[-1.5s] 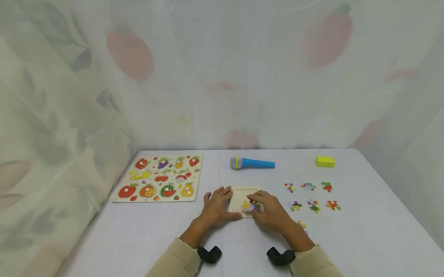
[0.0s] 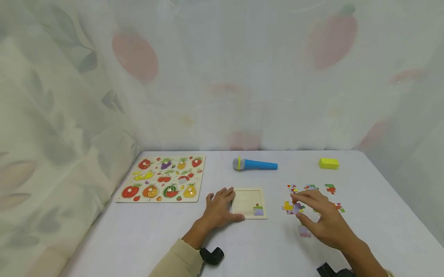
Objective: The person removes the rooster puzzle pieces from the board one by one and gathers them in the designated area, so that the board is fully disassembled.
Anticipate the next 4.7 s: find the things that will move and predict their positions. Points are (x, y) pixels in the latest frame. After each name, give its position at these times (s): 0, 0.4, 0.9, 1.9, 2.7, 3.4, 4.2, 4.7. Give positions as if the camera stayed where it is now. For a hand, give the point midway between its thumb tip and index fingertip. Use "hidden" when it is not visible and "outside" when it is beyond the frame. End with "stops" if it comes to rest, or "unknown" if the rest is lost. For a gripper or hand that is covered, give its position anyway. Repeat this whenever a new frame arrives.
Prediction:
yellow and purple puzzle piece: (293, 207) (305, 211) (317, 218) (326, 229) stops
right hand: (290, 208) (305, 212) (317, 217) (325, 227) (322, 220) (296, 207) (260, 199) (252, 201)

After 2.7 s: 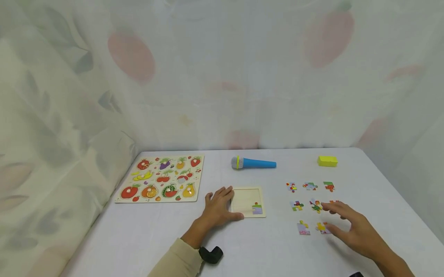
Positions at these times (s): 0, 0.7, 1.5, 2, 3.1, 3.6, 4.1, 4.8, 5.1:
green and purple corner puzzle piece: (257, 209) (257, 209) (257, 209) (257, 209) (258, 209) (257, 208) (259, 205) (274, 199) (281, 200)
right hand: (320, 217) (294, 205) (259, 197) (251, 200) (250, 209) (251, 208) (254, 203) (271, 198) (280, 200)

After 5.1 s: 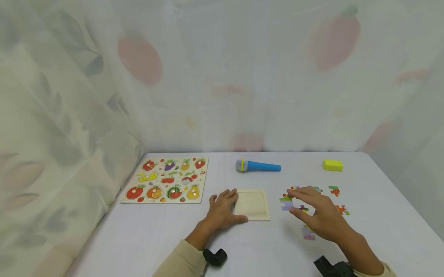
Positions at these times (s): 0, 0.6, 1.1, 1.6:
green and purple corner puzzle piece: (287, 203) (305, 206) (327, 210) (343, 218)
right hand: (285, 203) (306, 208) (326, 212) (340, 218)

